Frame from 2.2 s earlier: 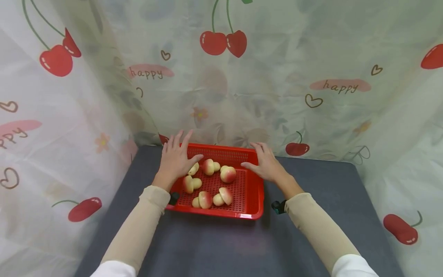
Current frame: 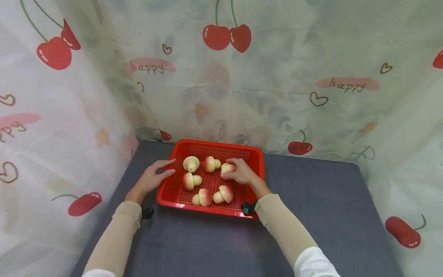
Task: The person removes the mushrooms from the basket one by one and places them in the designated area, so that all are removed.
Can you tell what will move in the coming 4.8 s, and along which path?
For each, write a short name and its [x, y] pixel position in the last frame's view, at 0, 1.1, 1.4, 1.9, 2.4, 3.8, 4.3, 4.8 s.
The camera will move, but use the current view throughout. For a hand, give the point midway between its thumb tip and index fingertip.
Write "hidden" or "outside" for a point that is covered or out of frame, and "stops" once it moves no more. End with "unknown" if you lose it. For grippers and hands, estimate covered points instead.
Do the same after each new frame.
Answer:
red-capped toy mushroom: [228, 169] [228, 172] [229, 171] [230, 167] [236, 161] [283, 164] [291, 171] [293, 174]
right hand: [224, 166] [225, 170] [225, 169] [227, 164] [233, 159] [282, 161] [290, 167] [292, 170]

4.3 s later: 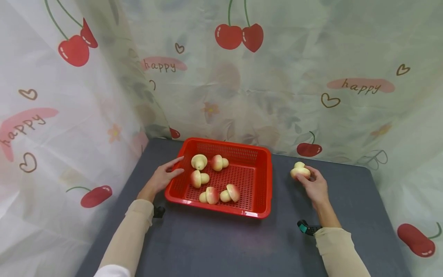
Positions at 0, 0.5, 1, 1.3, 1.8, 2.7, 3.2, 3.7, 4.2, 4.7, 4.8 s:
right hand: [299, 168] [300, 172] [299, 171] [299, 170] [299, 169] [298, 166] [286, 163] [275, 162] [266, 161] [254, 162] [251, 162]

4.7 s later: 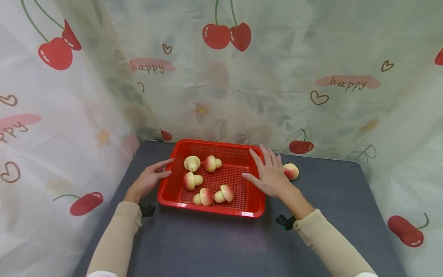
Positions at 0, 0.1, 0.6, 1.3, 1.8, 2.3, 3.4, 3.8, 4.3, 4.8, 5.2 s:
right hand: [247, 162] [244, 162] [232, 160] [218, 161] [211, 162] [209, 161] [211, 164] [210, 163] [210, 160] [211, 157] [213, 156]

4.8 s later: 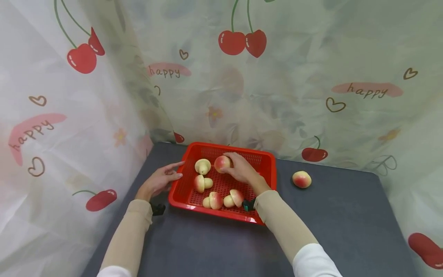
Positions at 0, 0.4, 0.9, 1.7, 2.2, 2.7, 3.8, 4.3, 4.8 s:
red-capped toy mushroom: [222, 164] [224, 163] [226, 163] [245, 161] [259, 162] [275, 164] [317, 174] [324, 177] [323, 180]
right hand: [222, 160] [224, 160] [225, 159] [244, 158] [257, 159] [274, 160] [313, 169] [322, 172] [322, 173]

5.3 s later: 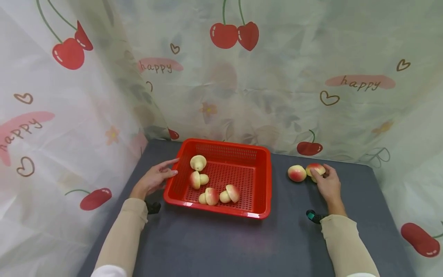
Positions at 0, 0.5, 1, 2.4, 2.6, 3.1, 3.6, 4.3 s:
right hand: [316, 165] [313, 164] [313, 164] [300, 159] [293, 158] [277, 162] [263, 164] [246, 167]

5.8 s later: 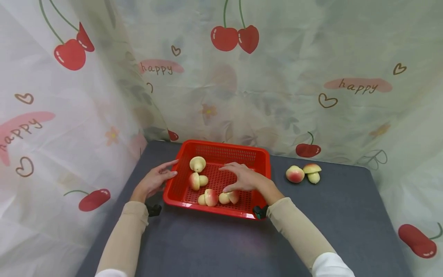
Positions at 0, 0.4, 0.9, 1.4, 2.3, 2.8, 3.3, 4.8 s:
red-capped toy mushroom: [230, 197] [230, 197] [230, 197] [229, 196] [228, 194] [229, 190] [231, 181] [261, 167]
right hand: [221, 178] [223, 181] [224, 185] [225, 190] [226, 189] [227, 185] [230, 176] [260, 164]

